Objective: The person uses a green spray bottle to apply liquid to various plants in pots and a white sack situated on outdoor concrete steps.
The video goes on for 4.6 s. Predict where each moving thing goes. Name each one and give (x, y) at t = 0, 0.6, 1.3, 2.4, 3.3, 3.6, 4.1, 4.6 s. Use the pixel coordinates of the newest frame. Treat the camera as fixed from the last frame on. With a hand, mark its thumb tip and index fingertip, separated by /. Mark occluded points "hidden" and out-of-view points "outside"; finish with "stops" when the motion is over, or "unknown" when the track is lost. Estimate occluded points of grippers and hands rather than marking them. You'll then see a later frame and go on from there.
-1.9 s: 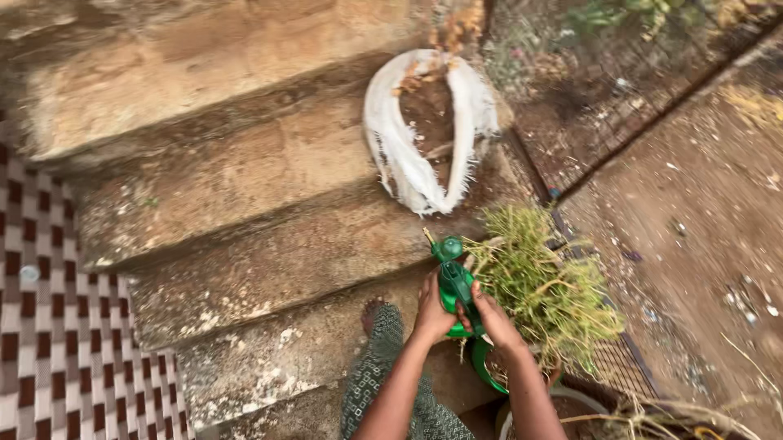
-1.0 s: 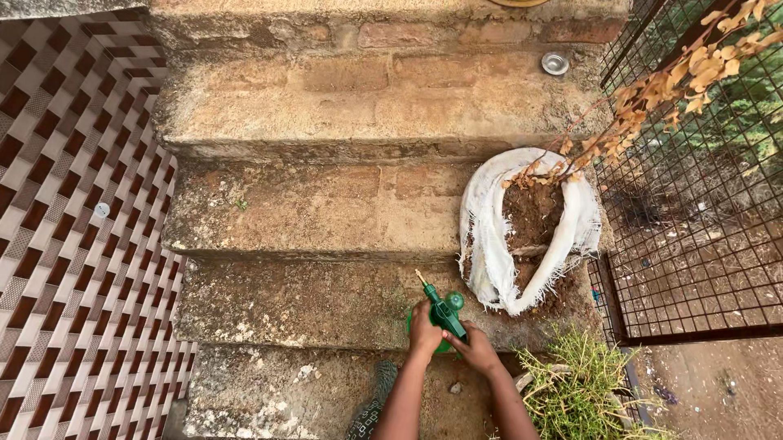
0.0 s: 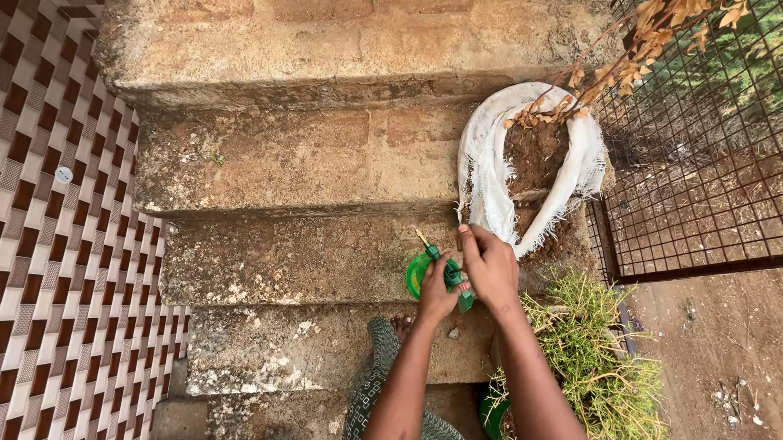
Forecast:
left hand: (466, 286)/(448, 250) (475, 301)/(452, 251) (481, 297)/(454, 248) (478, 284)/(464, 241) (452, 289)/(436, 260) (449, 285)/(437, 260) (446, 291)/(428, 258) (446, 293)/(434, 258)
right hand: (465, 229)/(464, 243) (453, 242)/(455, 245) (454, 229)/(455, 232) (460, 231)/(460, 233) (458, 238)/(455, 245) (451, 238)/(452, 241) (454, 238)/(445, 236) (443, 254)/(440, 252)

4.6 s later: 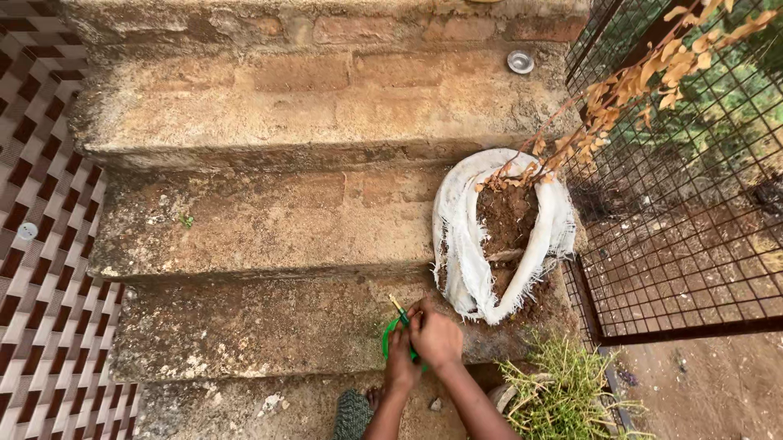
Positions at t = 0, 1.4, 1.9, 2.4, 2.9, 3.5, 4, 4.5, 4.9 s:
right hand: (415, 315)/(413, 312) (418, 309)/(427, 323) (422, 302)/(428, 319) (419, 297)/(425, 308) (425, 299)/(430, 310) (423, 293)/(420, 303) (419, 299)/(418, 306) (422, 285)/(422, 295) (424, 294)/(423, 296)

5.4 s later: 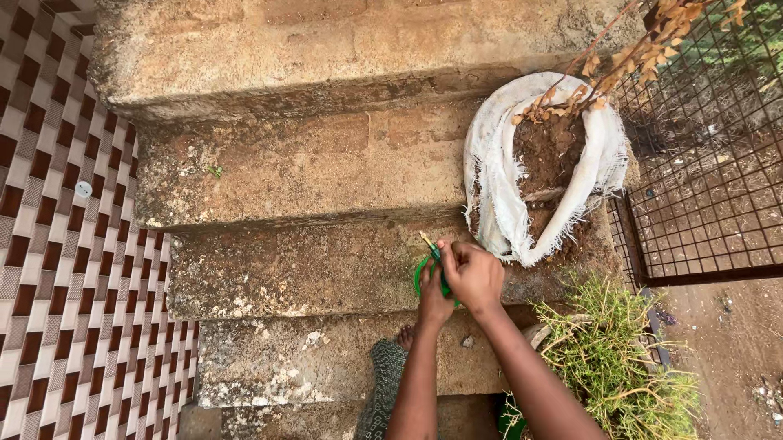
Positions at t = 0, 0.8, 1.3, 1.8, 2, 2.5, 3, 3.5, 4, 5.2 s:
left hand: (459, 294)/(438, 258) (451, 281)/(431, 245) (454, 284)/(432, 245) (449, 285)/(432, 251) (454, 285)/(432, 249) (456, 277)/(432, 239) (458, 273)/(435, 234) (461, 275)/(438, 236) (458, 282)/(435, 241) (450, 285)/(417, 246)
right hand: (441, 243)/(455, 262) (444, 229)/(449, 249) (439, 237)/(449, 259) (437, 240)/(444, 260) (438, 231)/(446, 253) (443, 231)/(447, 248) (441, 230)/(446, 248) (437, 237)/(444, 259) (440, 231)/(447, 254) (468, 266)/(446, 287)

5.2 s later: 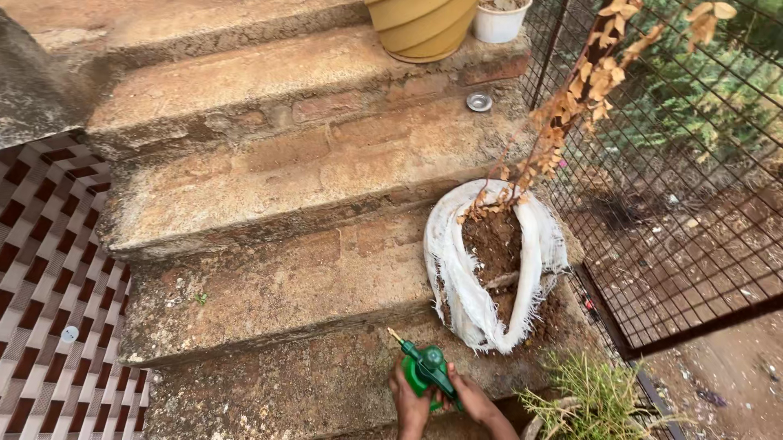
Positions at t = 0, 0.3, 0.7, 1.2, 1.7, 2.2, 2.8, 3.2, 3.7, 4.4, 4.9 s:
green pump spray bottle: (425, 374) (475, 438) outside outside outside outside outside outside outside outside outside
left hand: (439, 389)/(400, 353) (468, 435)/(441, 419) outside outside outside outside outside outside outside outside outside
right hand: (449, 364)/(435, 392) (493, 423)/outside outside outside outside outside outside outside outside outside outside

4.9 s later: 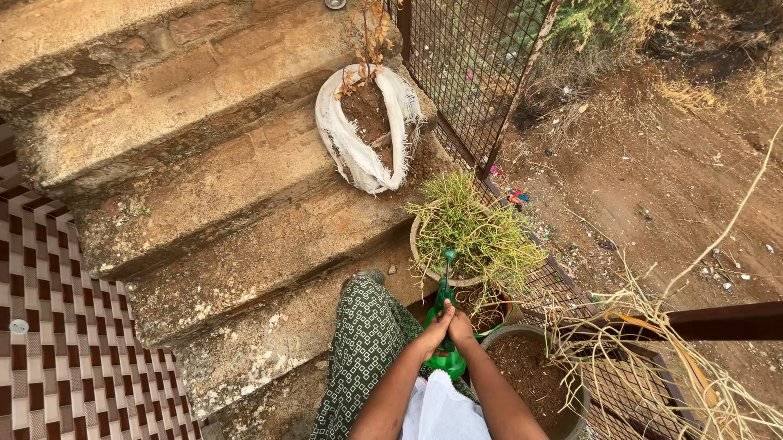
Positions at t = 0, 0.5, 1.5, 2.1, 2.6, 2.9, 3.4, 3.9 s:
green pump spray bottle: (444, 330) (440, 327) (438, 330) (446, 331) (450, 321) (445, 309) (421, 279) (408, 272)
left hand: (454, 302)/(448, 312) (448, 301)/(443, 308) (448, 305)/(443, 311) (451, 304)/(456, 313) (460, 307)/(454, 301) (452, 296)/(451, 284) (411, 241)/(429, 255) (404, 235)/(416, 242)
right hand: (443, 292)/(434, 314) (438, 290)/(431, 310) (436, 292)/(430, 312) (447, 296)/(442, 310) (456, 283)/(450, 307) (452, 269)/(440, 289) (418, 234)/(421, 259) (414, 229)/(414, 252)

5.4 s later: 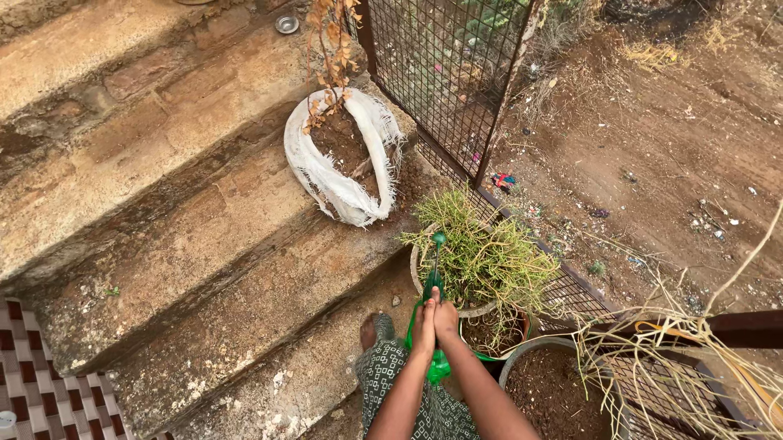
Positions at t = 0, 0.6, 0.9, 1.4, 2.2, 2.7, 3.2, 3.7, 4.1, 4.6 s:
green pump spray bottle: (431, 328) (463, 326) (474, 330) (481, 336) (481, 325) (462, 323) (453, 316) stops
left hand: (432, 296)/(436, 304) (475, 298)/(472, 300) (486, 302)/(482, 303) (495, 306)/(490, 307) (486, 295)/(489, 295) (467, 289)/(462, 286) (466, 282)/(461, 283) (466, 288)/(458, 278) (469, 291)/(459, 279) (466, 306)/(454, 287)
right hand: (431, 283)/(428, 304) (475, 281)/(462, 302) (488, 284)/(476, 306) (499, 288)/(486, 309) (488, 280)/(481, 302) (460, 263)/(449, 284) (462, 260)/(450, 283) (461, 264)/(452, 289) (463, 266)/(451, 287) (457, 279)/(448, 299)

